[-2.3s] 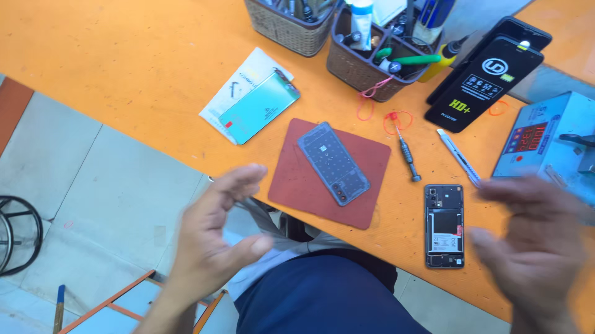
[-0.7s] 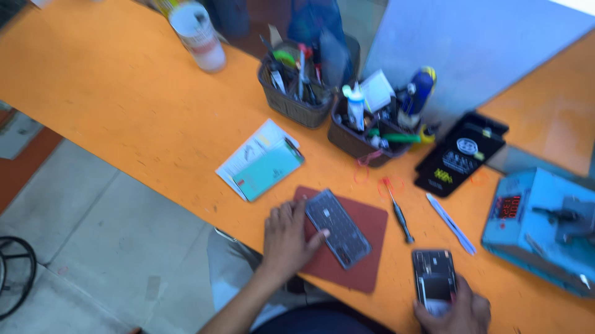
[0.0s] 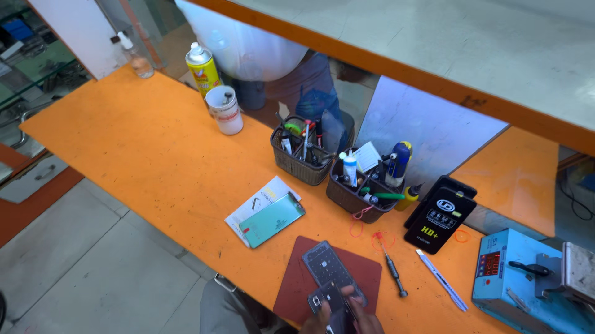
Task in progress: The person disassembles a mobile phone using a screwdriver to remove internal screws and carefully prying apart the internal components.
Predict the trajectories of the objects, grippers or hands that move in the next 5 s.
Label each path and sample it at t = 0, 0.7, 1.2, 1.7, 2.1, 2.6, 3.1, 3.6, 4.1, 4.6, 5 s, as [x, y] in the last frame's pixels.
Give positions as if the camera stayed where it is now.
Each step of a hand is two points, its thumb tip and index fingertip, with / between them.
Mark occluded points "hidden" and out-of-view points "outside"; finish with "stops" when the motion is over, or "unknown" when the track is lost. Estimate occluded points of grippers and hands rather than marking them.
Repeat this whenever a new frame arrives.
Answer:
opened smartphone with exposed battery: [330, 311] [310, 320] [313, 317] [310, 310] [304, 304] [305, 283] [299, 281] [301, 281] [302, 279] stops
small gray precision screwdriver: [393, 272] [393, 272] [390, 278] [383, 285] [395, 282] [384, 290] outside [353, 325] [350, 323] [345, 322] [343, 308]
left hand: [321, 297]/[346, 286] [276, 286]/[326, 294] [280, 282]/[332, 290] [276, 277]/[328, 276] [279, 276]/[323, 275] [280, 266]/[322, 261] [275, 268]/[321, 263] [275, 268]/[319, 261] [275, 266]/[321, 259] [275, 266]/[320, 260] [277, 265]/[322, 264]
right hand: [335, 290]/[345, 268] outside/[346, 301] [390, 287]/[402, 284] outside [405, 299]/[411, 296] [387, 292]/[392, 282] outside outside/[373, 322] outside/[366, 320] outside/[361, 321] [346, 320]/[348, 312]

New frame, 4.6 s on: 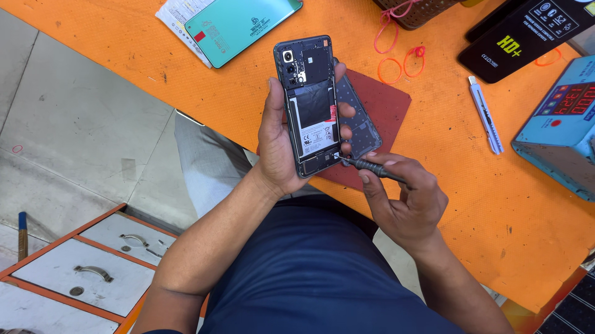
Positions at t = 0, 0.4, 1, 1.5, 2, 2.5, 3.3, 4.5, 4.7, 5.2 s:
opened smartphone with exposed battery: [309, 106] [308, 99] [311, 92] [308, 90] [309, 91] [310, 90] [308, 85] [321, 86] [324, 94] [323, 91]
small gray precision screwdriver: [374, 169] [372, 149] [375, 145] [376, 141] [363, 164] [350, 168] [417, 128] stops
left hand: [265, 83]/[339, 72] [269, 81]/[342, 78] [272, 76]/[343, 68] [272, 73]/[343, 64] [269, 75]/[343, 65] [272, 76]/[345, 64] [276, 79]/[334, 53] [310, 87]/[340, 66] [304, 83]/[343, 64] [298, 80]/[344, 62]
right hand: [366, 174]/[394, 162] [369, 158]/[374, 149] [378, 153]/[377, 139] [375, 149]/[383, 140] [364, 163]/[378, 160] [344, 172]/[358, 163] [342, 157]/[342, 146] [332, 165]/[341, 154] [335, 169]/[342, 163] [335, 158]/[337, 149]

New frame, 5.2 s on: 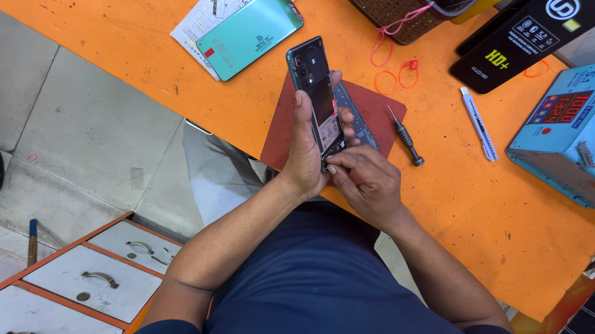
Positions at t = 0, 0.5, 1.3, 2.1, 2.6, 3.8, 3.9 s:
opened smartphone with exposed battery: [317, 104] [325, 101] [327, 93] [329, 99] [310, 97] [318, 100] [315, 100]
left hand: [291, 94]/[337, 76] [302, 94]/[347, 80] [310, 88]/[347, 74] [320, 99]/[347, 86] [285, 86]/[335, 76] [300, 106]/[338, 80] [297, 106]/[335, 78]
right hand: [330, 167]/[332, 159] [331, 168]/[332, 159] [333, 168]/[338, 163] [330, 179]/[342, 168] [356, 142]/[362, 134] [344, 141]/[346, 133] [344, 143]/[347, 134]

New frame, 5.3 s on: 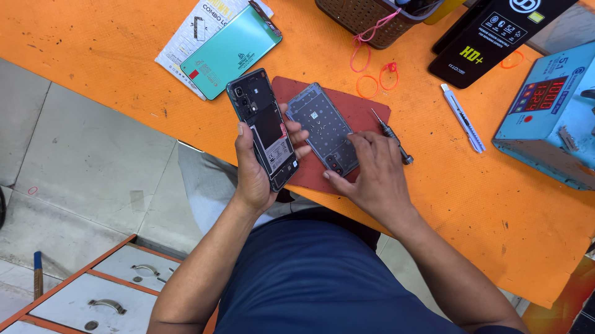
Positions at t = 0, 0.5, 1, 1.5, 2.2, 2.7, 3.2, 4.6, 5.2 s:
opened smartphone with exposed battery: [263, 129] [291, 132] [288, 120] [289, 114] [288, 111] [291, 118] [296, 121] [321, 131] [324, 138]
left hand: [236, 126]/[285, 108] [298, 122]/[284, 101] [308, 111]/[285, 96] [311, 103]/[289, 96] [307, 99]/[288, 97] [318, 112]/[287, 95] [311, 118]/[290, 91] [346, 154]/[303, 99] [342, 161]/[313, 102]
right hand: [333, 173]/[354, 136] [320, 183]/[309, 140] [323, 178]/[302, 139] [325, 176]/[309, 126] [326, 171]/[304, 124] [329, 179]/[313, 123] [327, 174]/[312, 123] [352, 143]/[348, 126] [360, 153]/[313, 113]

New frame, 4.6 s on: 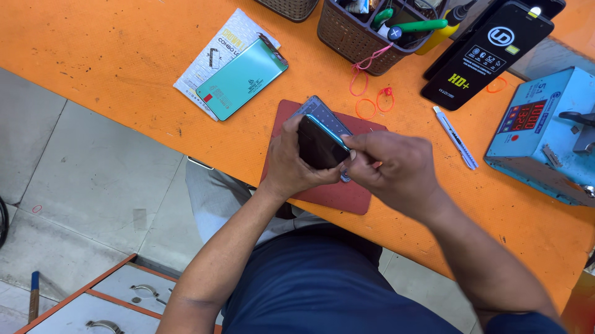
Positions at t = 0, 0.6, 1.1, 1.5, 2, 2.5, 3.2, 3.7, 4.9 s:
opened smartphone with exposed battery: [323, 144] [325, 150] [322, 149] [324, 151] [296, 153] [299, 162] [297, 165] [300, 167] [301, 170]
small gray precision screwdriver: [382, 153] [382, 153] [382, 153] [382, 153] [389, 148] [408, 135] [363, 144] [340, 132] [320, 142]
left hand: [345, 165]/[306, 116] [342, 172]/[315, 119] [344, 174]/[317, 122] [345, 175]/[319, 125] [277, 139]/[319, 111] [263, 122]/[325, 125] [267, 123]/[325, 123] [269, 125]/[326, 127] [271, 129]/[321, 131]
right hand: [351, 153]/[347, 138] [358, 160]/[316, 127] [350, 159]/[329, 129] [343, 153]/[338, 137] [388, 156]/[396, 137] [412, 135]/[415, 130] [357, 151]/[380, 136] [333, 139]/[353, 127] [321, 151]/[341, 135]

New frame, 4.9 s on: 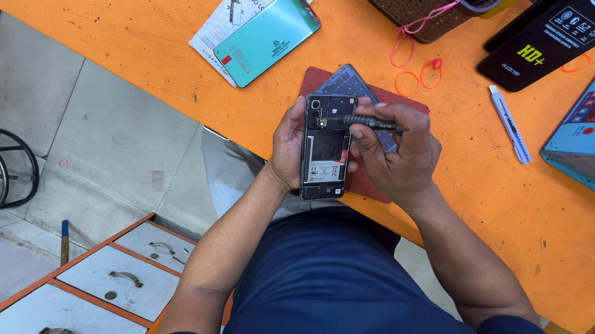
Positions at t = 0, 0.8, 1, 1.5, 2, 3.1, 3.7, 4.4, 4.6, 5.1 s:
opened smartphone with exposed battery: [327, 147] [326, 142] [324, 140] [341, 132] [339, 128] [360, 154] [367, 141] [369, 133] stops
small gray precision screwdriver: [364, 122] [437, 120] [460, 120] stops
left hand: [297, 96]/[355, 103] [296, 87]/[366, 94] [293, 88]/[363, 89] [338, 119]/[328, 71] [357, 121]/[317, 59] [370, 189]/[353, 127] [371, 175]/[354, 110] [374, 172]/[358, 107] stops
right hand: [355, 128]/[382, 111] [424, 115]/[446, 93] [375, 161]/[381, 140] [345, 194]/[349, 149] [355, 197]/[354, 140] [353, 187]/[355, 110] [374, 191]/[362, 99] [385, 162]/[351, 98] [385, 162]/[346, 98] [382, 156]/[353, 100]

